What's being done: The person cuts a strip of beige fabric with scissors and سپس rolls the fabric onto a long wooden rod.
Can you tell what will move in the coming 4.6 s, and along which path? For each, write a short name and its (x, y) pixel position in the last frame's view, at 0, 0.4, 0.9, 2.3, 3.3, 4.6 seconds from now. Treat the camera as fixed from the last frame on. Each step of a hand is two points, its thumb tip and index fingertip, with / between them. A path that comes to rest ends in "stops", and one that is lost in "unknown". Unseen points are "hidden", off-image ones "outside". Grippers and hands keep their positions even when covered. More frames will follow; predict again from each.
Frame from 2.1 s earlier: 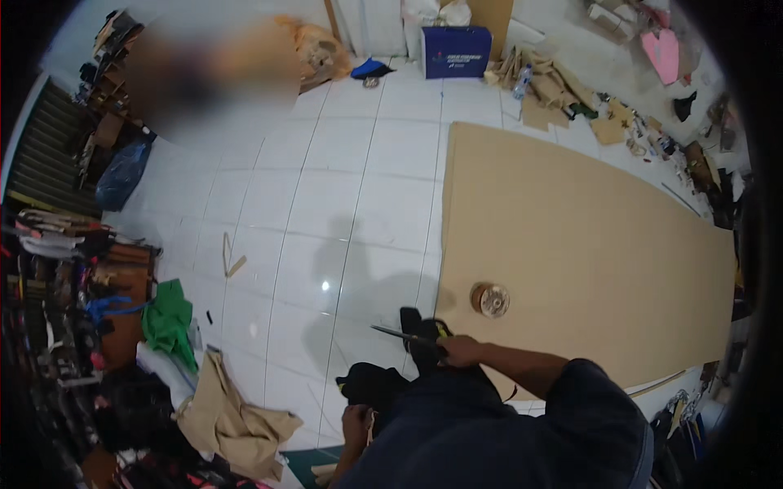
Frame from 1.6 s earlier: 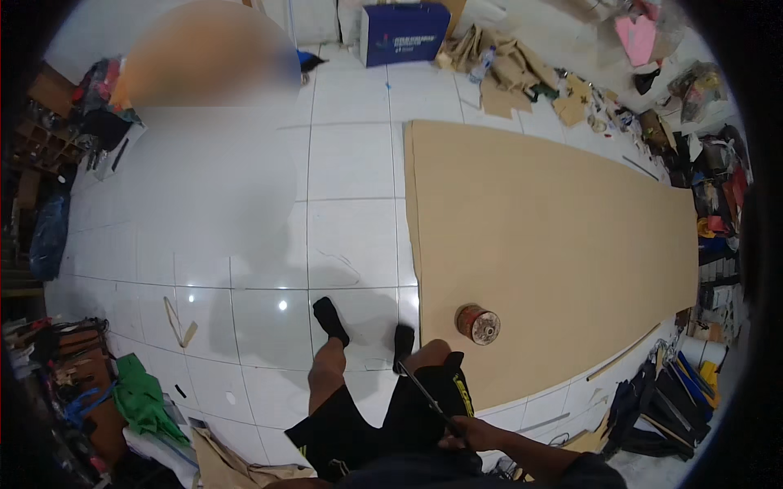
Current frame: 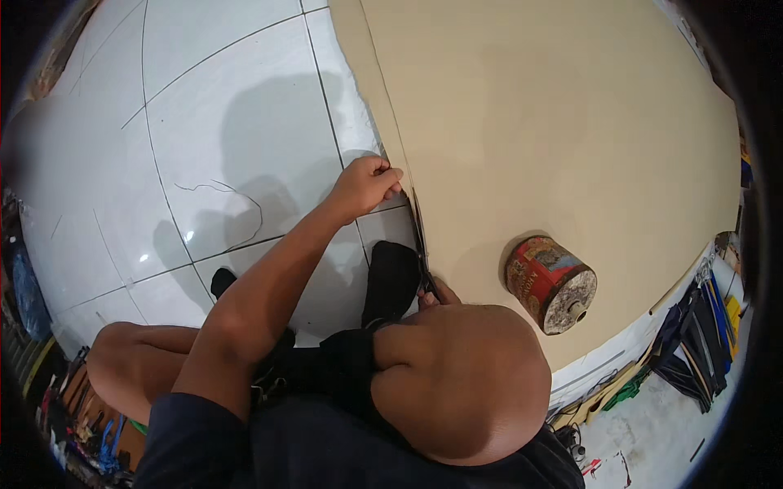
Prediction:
large black scissors: (422, 251) (422, 248) (423, 245) (408, 182) (383, 89) outside
narrow beige fabric strip: (371, 86) (371, 84) (375, 86) (359, 44) (354, 41) (310, 37)
left hand: (400, 172)/(397, 182) (399, 170)/(392, 179) (396, 170)/(391, 181) (382, 173)/(378, 178) (343, 182)/(348, 188) (286, 226)/(295, 232)
right hand: (430, 302)/(414, 300) (417, 293)/(418, 296) (426, 279)/(422, 282) (404, 214)/(407, 229) (377, 107)/(383, 140) outside/(348, 4)

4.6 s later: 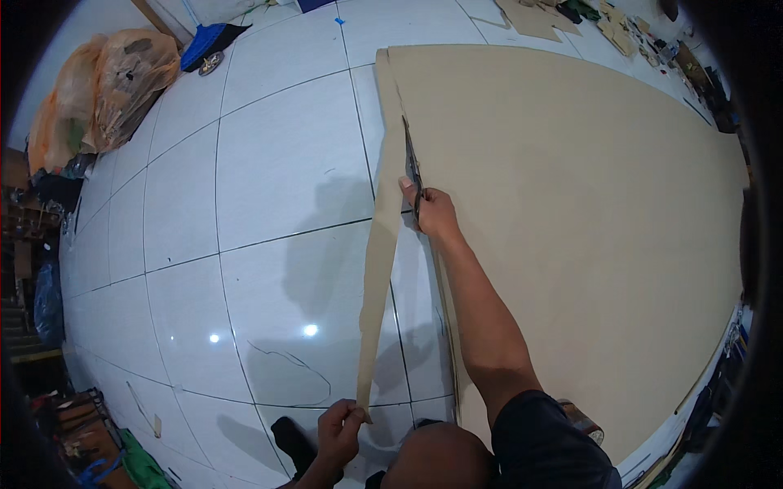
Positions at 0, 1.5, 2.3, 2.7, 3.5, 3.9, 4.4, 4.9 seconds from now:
large black scissors: (412, 169) (394, 82) outside hidden hidden hidden hidden hidden
narrow beige fabric strip: (382, 244) (358, 250) (61, 229) hidden hidden hidden hidden hidden
left hand: (357, 413)/(363, 417) (309, 426)/(313, 419) unknown
right hand: (401, 177)/(415, 209) (377, 92)/(396, 117) outside unknown

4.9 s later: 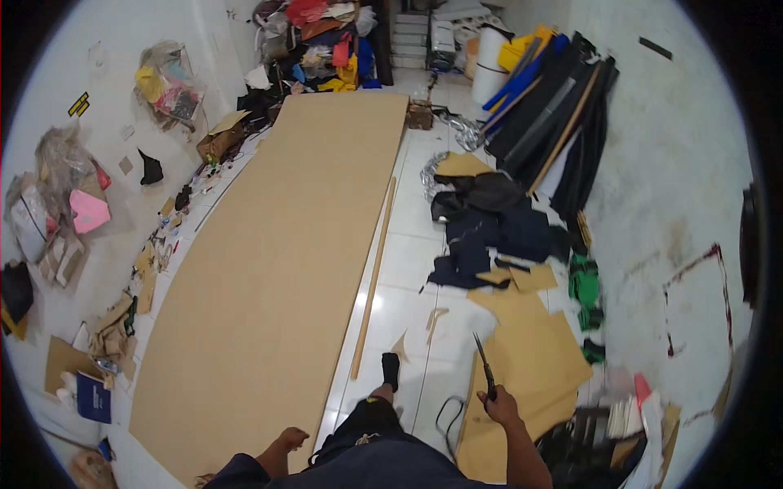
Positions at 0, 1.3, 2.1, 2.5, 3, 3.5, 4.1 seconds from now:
large black scissors: (486, 368) (428, 135) (425, 100) (401, 112) (404, 137) (396, 133) (396, 133)
large beige fabric sheet: (269, 275) (269, 275) (269, 275) (269, 275) (269, 275) (371, 168) (368, 175)
left hand: (308, 436)/(306, 437) (368, 194)/(365, 201) (448, 127)/(451, 130) (426, 147)/(431, 148) (384, 209)/(374, 211) stops
right hand: (479, 395)/(493, 398) (437, 146)/(441, 145) (439, 101)/(442, 104) (420, 127)/(423, 124) (421, 150)/(424, 149) (394, 118)/(396, 121) (394, 131)/(396, 135)

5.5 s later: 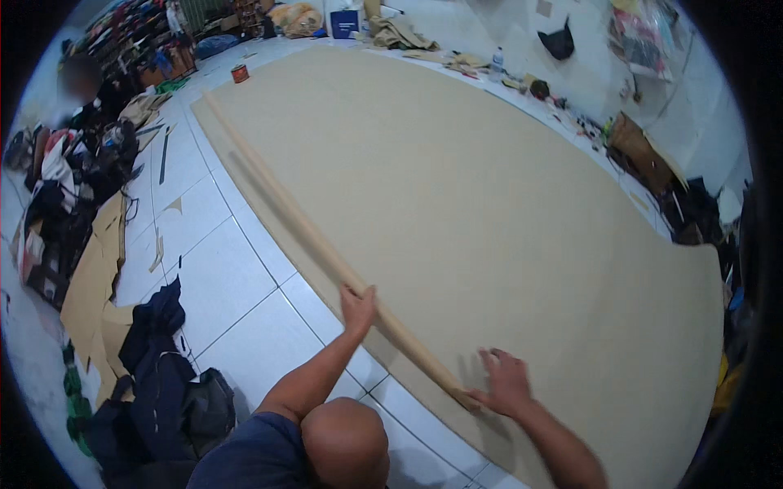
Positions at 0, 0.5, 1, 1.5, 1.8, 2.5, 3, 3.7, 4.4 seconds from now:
long brown cardboard tube rod: (328, 254) (437, 195) (330, 197) (306, 187) (396, 164) (609, 313) (447, 245) (286, 285) (295, 328)
left hand: (364, 290)/(347, 286) (346, 283)/(322, 267) (339, 291)/(328, 275) (346, 287)/(329, 270) (345, 289)/(328, 271) (388, 334)/(374, 303) (393, 331)/(378, 303) (329, 316)/(299, 303) (316, 280)/(300, 264)
right hand: (466, 388)/(480, 357) (468, 304)/(480, 286) (389, 274)/(394, 250) (372, 252)/(376, 233) (435, 247)/(446, 234) (557, 424)/(571, 419) (471, 389)/(487, 369) (386, 408)/(396, 382) (570, 459)/(579, 452)

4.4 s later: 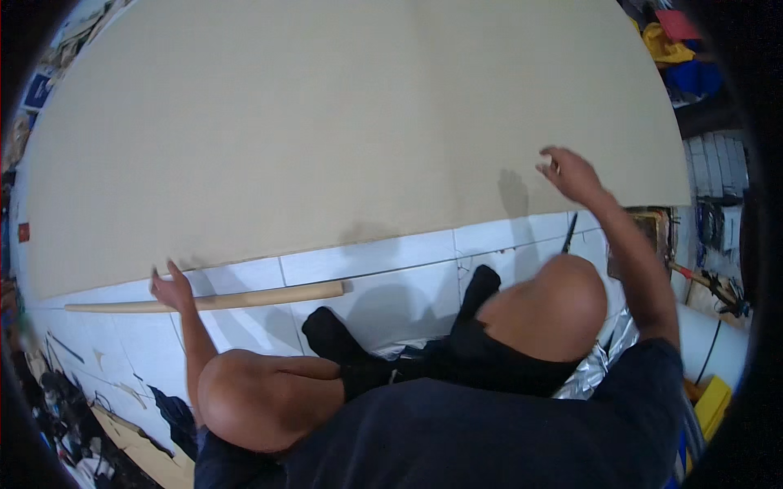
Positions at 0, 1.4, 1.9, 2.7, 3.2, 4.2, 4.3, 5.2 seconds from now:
large black scissors: (569, 237) (489, 272) (478, 259) (475, 256) (463, 232) (463, 174) (462, 171) (458, 119)
large beige fabric sheet: (355, 128) (355, 128) (423, 134) (409, 124) (394, 114) (379, 97) stops
left hand: (178, 258)/(160, 264) (444, 234)/(446, 217) (448, 233)/(450, 220) (444, 230)/(446, 228) (444, 230)/(446, 230) (431, 261)/(435, 230) stops
right hand: (541, 177)/(545, 163) (502, 311)/(497, 311) (466, 288)/(465, 295) (460, 284)/(460, 298) (445, 258)/(450, 270) (441, 197)/(448, 220) (440, 189)/(446, 212) (433, 134)/(442, 162)

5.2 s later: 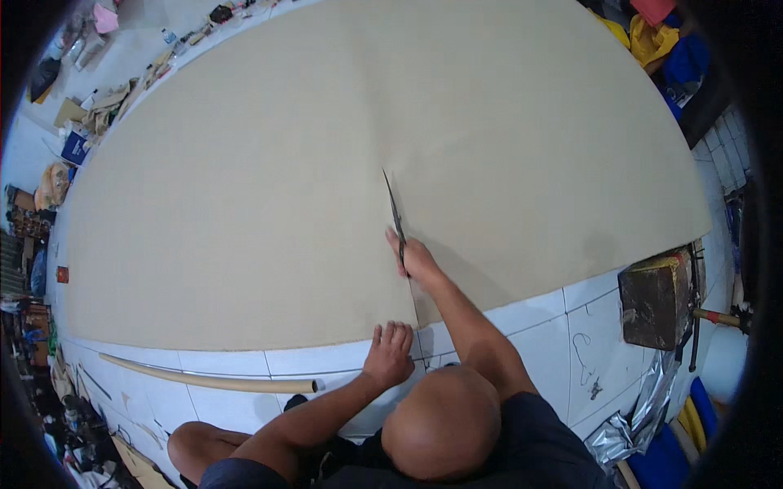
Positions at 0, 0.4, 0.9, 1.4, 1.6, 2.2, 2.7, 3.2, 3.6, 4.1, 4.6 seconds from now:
large black scissors: (398, 222) (395, 217) (391, 195) (384, 162) (383, 147) (371, 127) (371, 105) (373, 115) (363, 81) (355, 53) (356, 62)
left hand: (406, 359)/(406, 328) (418, 358)/(420, 322) (415, 356)/(419, 326) (415, 360)/(421, 332) (416, 361)/(420, 335) (383, 186)/(352, 159) (388, 190)/(357, 163) (391, 202)/(358, 178) (394, 205)/(361, 185) (397, 210)/(367, 193) (333, 79)/(317, 72)
right hand: (386, 237)/(401, 262) (386, 221)/(400, 246) (382, 205)/(395, 225) (373, 173)/(386, 193) (368, 156)/(381, 179) (364, 132)/(374, 151) (367, 109)/(371, 131) (366, 123)/(374, 137) (357, 88)/(366, 103) (349, 56)/(359, 71) (349, 67)/(359, 84)

